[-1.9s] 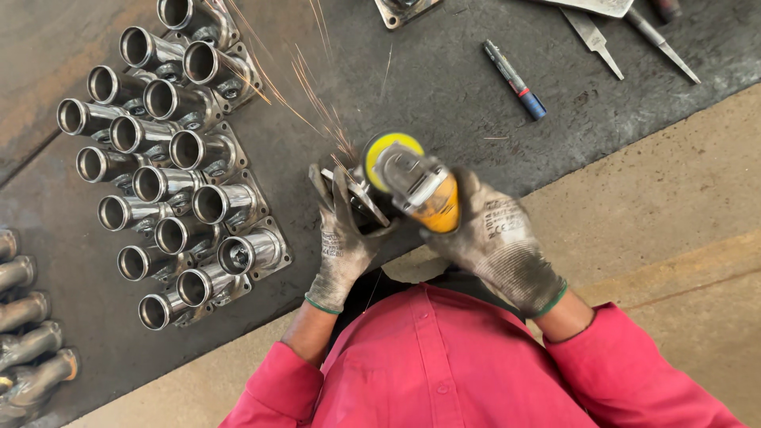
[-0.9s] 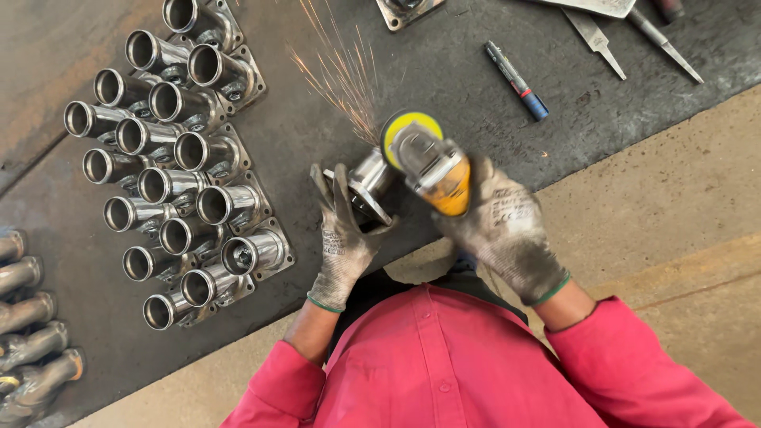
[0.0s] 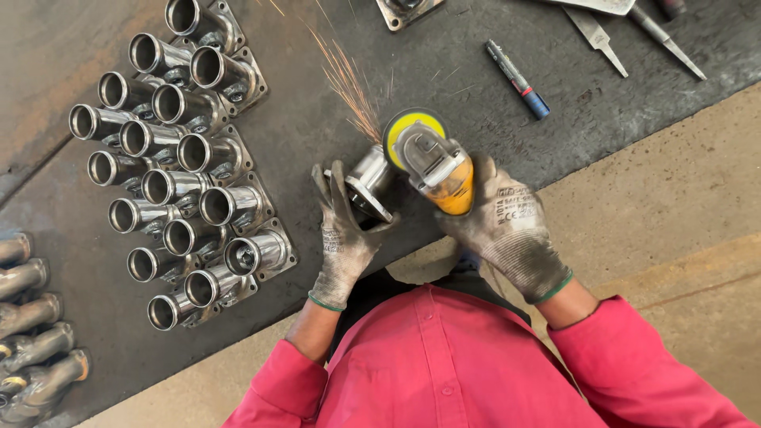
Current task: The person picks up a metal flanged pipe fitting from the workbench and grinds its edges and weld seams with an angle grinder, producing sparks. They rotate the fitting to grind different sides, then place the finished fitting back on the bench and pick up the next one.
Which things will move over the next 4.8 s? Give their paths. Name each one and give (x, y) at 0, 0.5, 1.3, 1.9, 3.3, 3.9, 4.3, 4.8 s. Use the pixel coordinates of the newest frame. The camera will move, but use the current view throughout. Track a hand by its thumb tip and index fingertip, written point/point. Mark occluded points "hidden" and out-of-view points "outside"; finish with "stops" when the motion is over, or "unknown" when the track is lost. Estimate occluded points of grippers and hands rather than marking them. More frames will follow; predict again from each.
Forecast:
yellow angle grinder: (444, 176) (442, 173) (434, 177) (439, 175) (428, 184) (428, 175) (425, 180) (435, 168)
steel flanged pipe fitting: (369, 185) (367, 183) (362, 181) (362, 176) (355, 173) stops
left hand: (397, 220)/(334, 163) (395, 218)/(331, 161) (390, 216)/(325, 157) (386, 212)/(324, 151) (382, 204)/(322, 142) stops
right hand: (436, 217)/(459, 167) (435, 212)/(461, 163) (428, 214)/(439, 159) (429, 214)/(452, 157) (417, 219)/(434, 169) (420, 212)/(443, 157) (422, 218)/(443, 163) (424, 207)/(456, 156)

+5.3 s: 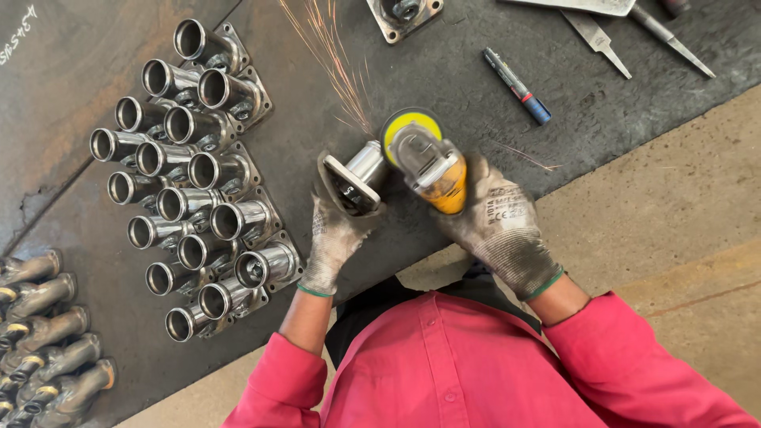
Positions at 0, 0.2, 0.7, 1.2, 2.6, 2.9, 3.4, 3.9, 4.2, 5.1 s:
yellow angle grinder: (439, 175) (419, 197) (428, 181) (441, 165) (427, 184) (437, 167) (429, 178) (419, 182) (425, 177) (418, 182)
steel flanged pipe fitting: (359, 176) (349, 183) (358, 181) (362, 176) (353, 173) (354, 166) (351, 168) (346, 172) (349, 173) (344, 169)
left hand: (384, 209)/(322, 155) (384, 210)/(333, 155) (383, 208)/(326, 155) (383, 207)/(328, 155) (383, 202)/(330, 152) (383, 198)/(324, 146) (382, 202)/(337, 148) (382, 208)/(333, 145) (382, 211)/(331, 149) (380, 202)/(343, 147)
right hand: (431, 210)/(463, 164) (416, 233)/(436, 177) (426, 219)/(451, 169) (431, 210)/(459, 156) (414, 215)/(426, 176) (427, 203)/(459, 153) (423, 218)/(449, 164) (416, 219)/(430, 167) (420, 216)/(449, 164) (411, 218)/(436, 158)

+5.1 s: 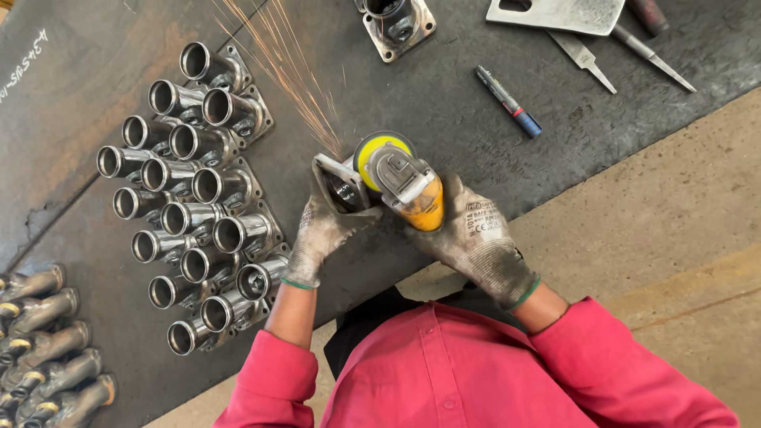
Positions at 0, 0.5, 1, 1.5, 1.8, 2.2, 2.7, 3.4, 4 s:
yellow angle grinder: (415, 194) (422, 184) (431, 173) (423, 183) (431, 173) (431, 175) (427, 183) (435, 169) (414, 190)
left hand: (378, 214)/(342, 161) (377, 212)/(331, 161) (370, 205)/(339, 165) (375, 204)/(334, 157) (370, 203)/(330, 159) (369, 201)/(328, 158) (354, 181)/(348, 161) (383, 216)/(316, 153) (383, 226)/(316, 156)
right hand: (409, 229)/(432, 170) (414, 220)/(418, 169) (417, 212)/(443, 158) (413, 220)/(440, 166) (418, 213)/(451, 164) (417, 216)/(451, 172) (417, 222)/(446, 172) (424, 212)/(457, 164) (413, 227)/(428, 177)

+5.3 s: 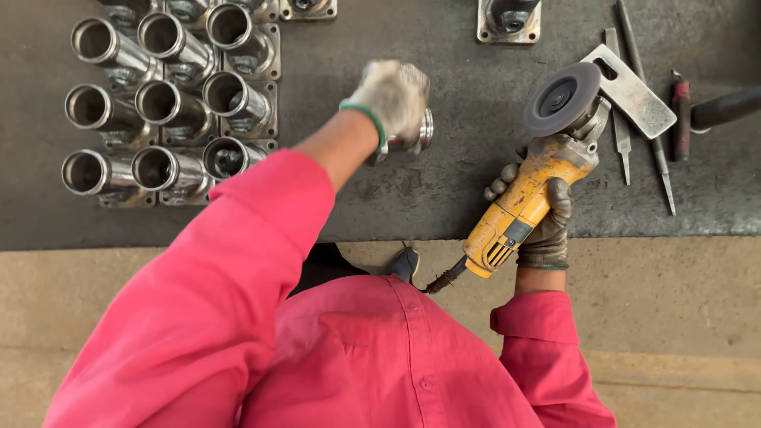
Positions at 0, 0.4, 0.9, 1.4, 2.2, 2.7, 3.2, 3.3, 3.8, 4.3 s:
yellow angle grinder: (542, 176) (539, 171) (538, 178) (539, 177) (533, 176) (495, 146) (471, 131) (472, 132) (454, 196) (493, 173)
steel flanged pipe fitting: (404, 131) (400, 126) (396, 131) (406, 106) (407, 125) (405, 117) (403, 113) (402, 113) (409, 111) (407, 117)
left hand: (405, 128)/(394, 105) (402, 93)/(398, 90) (394, 166)/(361, 116) (405, 78)/(395, 77) (406, 127)/(394, 129) (399, 114)/(403, 112) (402, 113)/(404, 105) (403, 111)/(406, 104) stops
right hand: (558, 183)/(523, 152) (556, 179)/(518, 147) (551, 190)/(514, 157) (551, 190)/(518, 155) (539, 180)/(512, 155) (462, 180)/(510, 129) (456, 171)/(498, 121) (455, 173)/(498, 123) (437, 222)/(484, 187) (463, 207)/(512, 171)

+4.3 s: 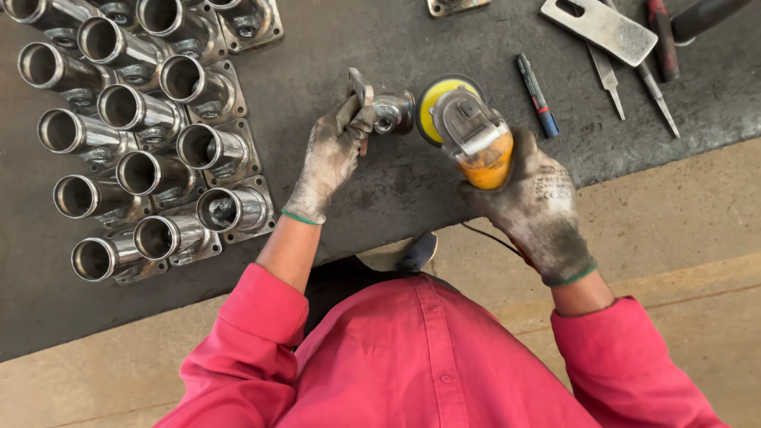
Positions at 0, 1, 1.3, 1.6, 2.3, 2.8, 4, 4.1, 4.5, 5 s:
yellow angle grinder: (483, 147) (411, 187) (465, 196) (502, 181) (511, 154) (499, 156) (452, 126) (451, 129) (433, 184) (473, 142)
steel flanged pipe fitting: (383, 113) (378, 103) (376, 97) (374, 94) (361, 112) (361, 115) (359, 137) (358, 135) (352, 125) (355, 125)
left hand: (373, 105)/(375, 105) (367, 87)/(369, 105) (354, 79)/(365, 90) (364, 118)/(359, 82) (351, 117)/(348, 106) (365, 138)/(353, 125) (366, 170)/(352, 151) (365, 168)/(350, 148) (362, 154)/(348, 134) (357, 152)/(342, 132)
right hand: (461, 189)/(501, 140) (408, 220)/(440, 173) (438, 233)/(462, 171) (472, 211)/(498, 163) (518, 154)/(489, 135) (495, 152)/(479, 140) (440, 172)/(469, 117) (442, 176)/(471, 125) (433, 221)/(462, 166) (453, 183)/(487, 132)

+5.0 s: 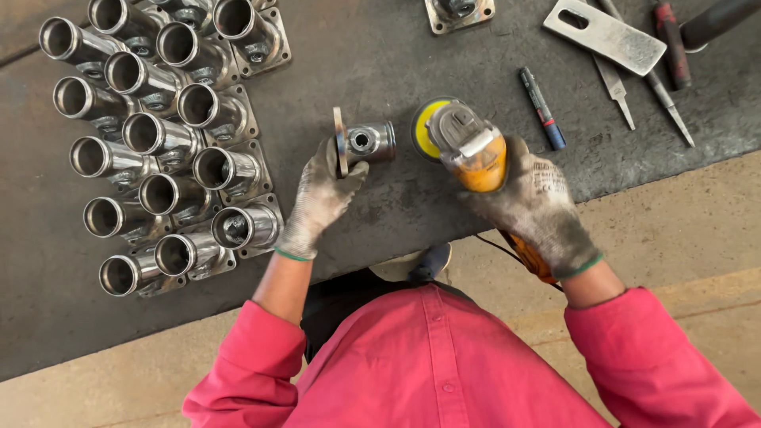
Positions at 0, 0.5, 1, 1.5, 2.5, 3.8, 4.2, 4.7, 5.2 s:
yellow angle grinder: (479, 156) (459, 136) (460, 152) (444, 213) (459, 146) (465, 147) (458, 142) (433, 205) (486, 164)
steel flanged pipe fitting: (363, 141) (367, 144) (370, 142) (366, 141) (369, 150) (365, 140) (367, 140) (368, 126) (371, 140)
left hand: (365, 167)/(351, 148) (366, 165)/(350, 146) (368, 167)/(350, 145) (367, 170)/(352, 143) (372, 172)/(357, 158) (364, 169)/(351, 142) (365, 168)/(351, 149) (361, 135)/(344, 131) (368, 169)/(353, 146)
right hand: (460, 197)/(493, 146) (453, 188)/(483, 135) (457, 195)/(489, 146) (445, 245)/(467, 186) (452, 198)/(485, 146) (454, 195)/(489, 145) (450, 189)/(481, 141) (439, 229)/(460, 182) (470, 206)/(500, 154)

